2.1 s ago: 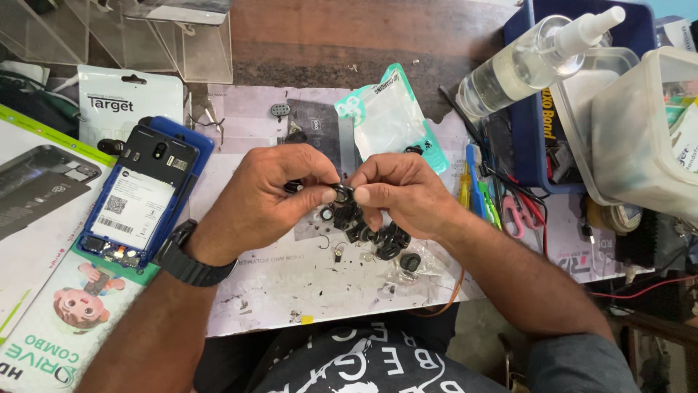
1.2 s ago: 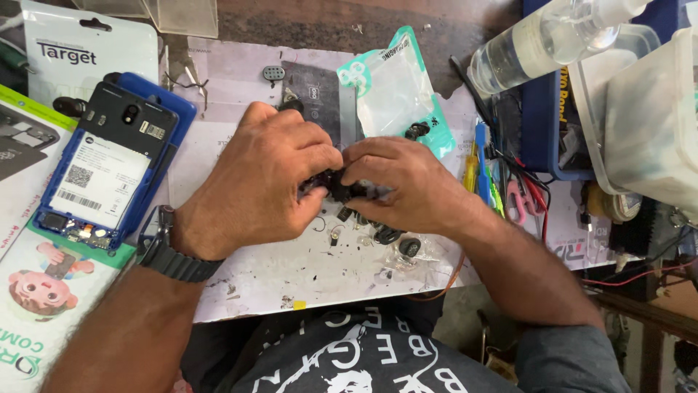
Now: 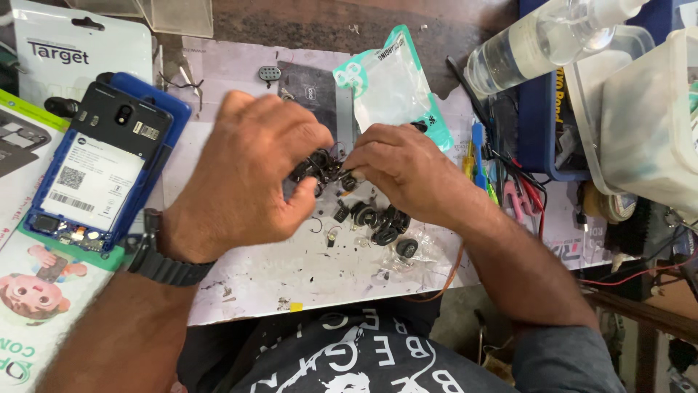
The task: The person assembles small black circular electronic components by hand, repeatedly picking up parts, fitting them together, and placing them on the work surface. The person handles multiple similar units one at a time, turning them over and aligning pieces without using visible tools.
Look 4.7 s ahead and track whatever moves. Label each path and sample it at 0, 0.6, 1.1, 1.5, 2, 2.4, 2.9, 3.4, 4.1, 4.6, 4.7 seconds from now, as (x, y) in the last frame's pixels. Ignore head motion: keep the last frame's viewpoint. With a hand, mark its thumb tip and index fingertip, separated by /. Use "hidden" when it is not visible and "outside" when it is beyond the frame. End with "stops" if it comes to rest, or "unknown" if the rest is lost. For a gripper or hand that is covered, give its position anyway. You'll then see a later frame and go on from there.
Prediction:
clump of small black speaker parts: (320, 168) (334, 174) (327, 169) (324, 169) (315, 174) (308, 177) (323, 175) (320, 173) (322, 166) stops
small black disc speaker: hidden hidden hidden (355, 189) (351, 182) (364, 177) (382, 191) (333, 185) hidden hidden hidden
left hand: (309, 180)/(323, 143) (319, 168)/(332, 161) (304, 158)/(319, 150) (311, 174)/(333, 151) (351, 203)/(349, 175) (331, 180)/(339, 167) (308, 162)/(319, 159) (306, 147)/(314, 139) (322, 182)/(321, 159) (323, 182)/(319, 153) (322, 177)/(318, 149)
right hand: (359, 173)/(349, 163) (356, 179)/(354, 161) (346, 199)/(343, 176) (369, 200)/(353, 181) (365, 188)/(353, 174) (378, 182)/(358, 168) (388, 175)/(369, 175) (355, 184)/(344, 179) (352, 156)/(353, 134) (385, 142)/(385, 137) (400, 138)/(387, 141)

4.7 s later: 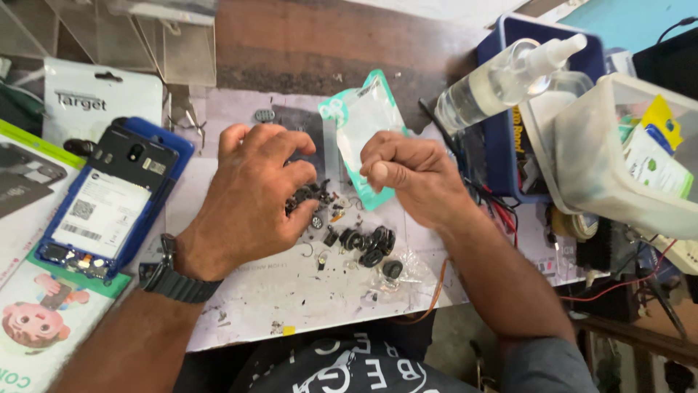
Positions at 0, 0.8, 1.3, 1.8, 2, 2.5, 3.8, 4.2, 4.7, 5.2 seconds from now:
clump of small black speaker parts: (309, 196) (293, 197) (293, 197) (293, 197) (293, 197) (293, 197) hidden hidden hidden hidden
stack of round black speakers: (381, 239) (381, 239) (381, 239) (381, 239) (381, 239) (381, 239) (356, 232) (360, 232) (347, 217) (343, 205)
left hand: (313, 209)/(308, 185) (322, 196)/(317, 193) (290, 163)/(283, 174) (269, 181)/(257, 180) (221, 217)/(209, 218) (185, 259)/(178, 250) (337, 213)/(348, 199) (328, 200)/(335, 191) (336, 221)/(333, 212) (330, 215)/(324, 203)
right hand: (377, 172)/(367, 175) (341, 182)/(344, 194) (348, 195)/(352, 213) (347, 208)/(349, 204) (350, 196)/(353, 192) (348, 190)/(354, 183) (368, 231)/(364, 225) (355, 251)/(352, 222) (347, 236)/(347, 204) (337, 222)/(352, 190)

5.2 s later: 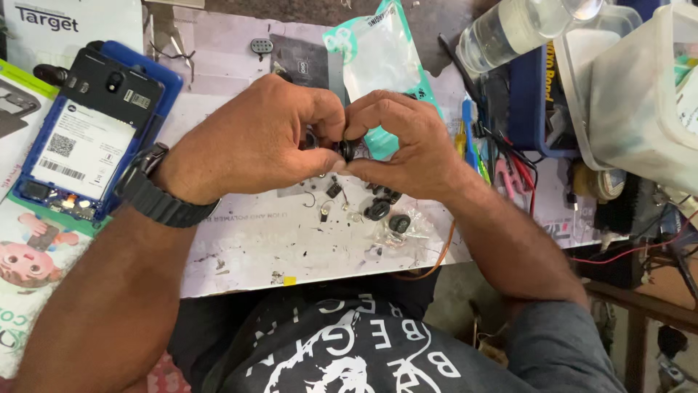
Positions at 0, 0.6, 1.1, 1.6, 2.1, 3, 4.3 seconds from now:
stack of round black speakers: (346, 151) (342, 156) (346, 152) (334, 167) hidden hidden hidden
small black speaker with silver center: hidden hidden hidden hidden (336, 154) (357, 154) (347, 139)
left hand: (331, 161)/(324, 148) (317, 171)/(325, 153) (316, 176)/(327, 153) (313, 161)/(318, 145) (327, 166)/(331, 154) (317, 165)/(328, 146) (338, 131)/(342, 117)
right hand: (339, 170)/(357, 134) (344, 180)/(360, 140) (343, 178)/(354, 141) (333, 198)/(340, 155) (341, 164)/(347, 141) (363, 167)/(373, 142) (349, 157)/(350, 134)

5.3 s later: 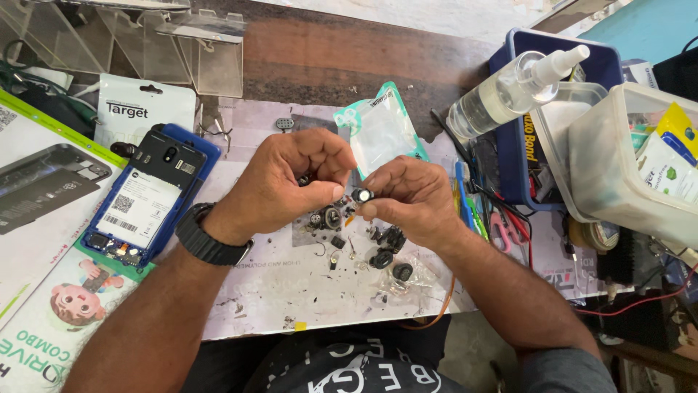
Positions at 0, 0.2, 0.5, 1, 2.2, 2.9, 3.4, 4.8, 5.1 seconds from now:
left hand: (338, 190)/(350, 168) (337, 188)/(350, 169) (335, 193)/(344, 187) (332, 195)/(337, 193) (346, 182)/(336, 187) (347, 183)/(341, 189) (341, 180)/(332, 193) (334, 164)/(341, 163) (354, 196)/(358, 191)
right hand: (370, 209)/(372, 190) (371, 208)/(376, 189) (374, 211)/(380, 192) (375, 209)/(383, 190) (383, 187)/(382, 178) (379, 196)/(367, 185) (384, 184)/(376, 191) (383, 179)/(377, 191) (378, 191)/(367, 200)

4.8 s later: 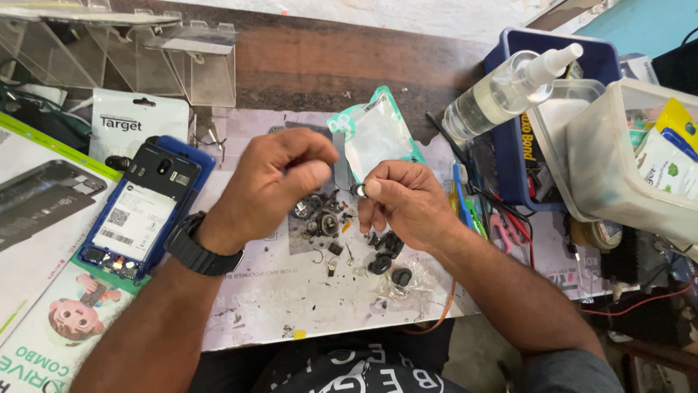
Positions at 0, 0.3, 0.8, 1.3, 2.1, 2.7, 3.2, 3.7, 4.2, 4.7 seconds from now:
clump of small black speaker parts: (321, 214) (321, 214) (321, 214) (317, 210) (315, 213) (317, 212) (337, 221) stops
small black speaker with silver center: (360, 190) (353, 194) (320, 187) hidden hidden hidden hidden hidden hidden hidden
small black speaker with silver center: hidden hidden hidden hidden hidden hidden hidden (339, 220) (342, 214) (345, 202)
left hand: (323, 169)/(330, 168) (345, 200)/(350, 195) (314, 190)/(313, 185) (310, 200)/(326, 193) (313, 192)/(319, 190) (310, 191)/(319, 185) (311, 196)/(320, 190) (315, 206)/(328, 203) (327, 215)/(330, 211) (339, 212)/(334, 205)
right hand: (375, 181)/(369, 194) (370, 194)/(360, 202) (343, 233)/(338, 213) (346, 226)/(340, 214) (334, 238)/(324, 224) (329, 235)/(331, 218) (327, 243)/(331, 216) (342, 235)/(338, 214) (351, 233)/(351, 209) (351, 213)/(348, 200)

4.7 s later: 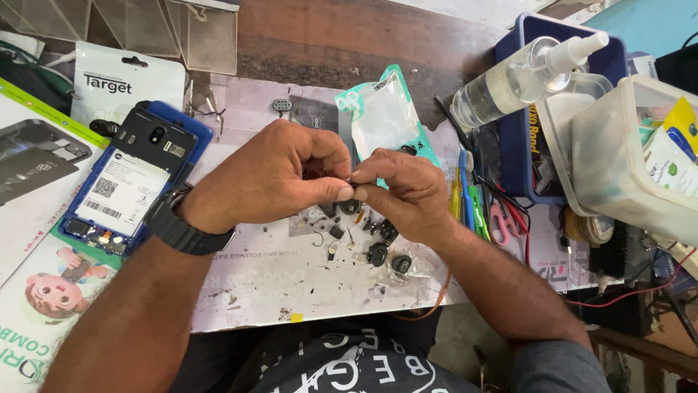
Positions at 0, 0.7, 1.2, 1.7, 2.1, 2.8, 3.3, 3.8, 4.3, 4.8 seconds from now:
left hand: (347, 193)/(341, 185) (347, 179)/(347, 179) (350, 170)/(351, 183) (347, 177)/(344, 172) (339, 172)/(341, 174) (343, 184)/(355, 167) (342, 182)/(337, 181) (345, 183)/(346, 172) (337, 170)/(341, 168) (340, 172)/(365, 166)
right hand: (356, 194)/(355, 180) (357, 194)/(362, 175) (363, 191)/(366, 181) (362, 187)/(366, 171) (359, 188)/(363, 172) (366, 184)/(369, 167) (367, 179)/(374, 160) (357, 179)/(373, 157) (355, 193)/(381, 157) (370, 179)/(390, 154)

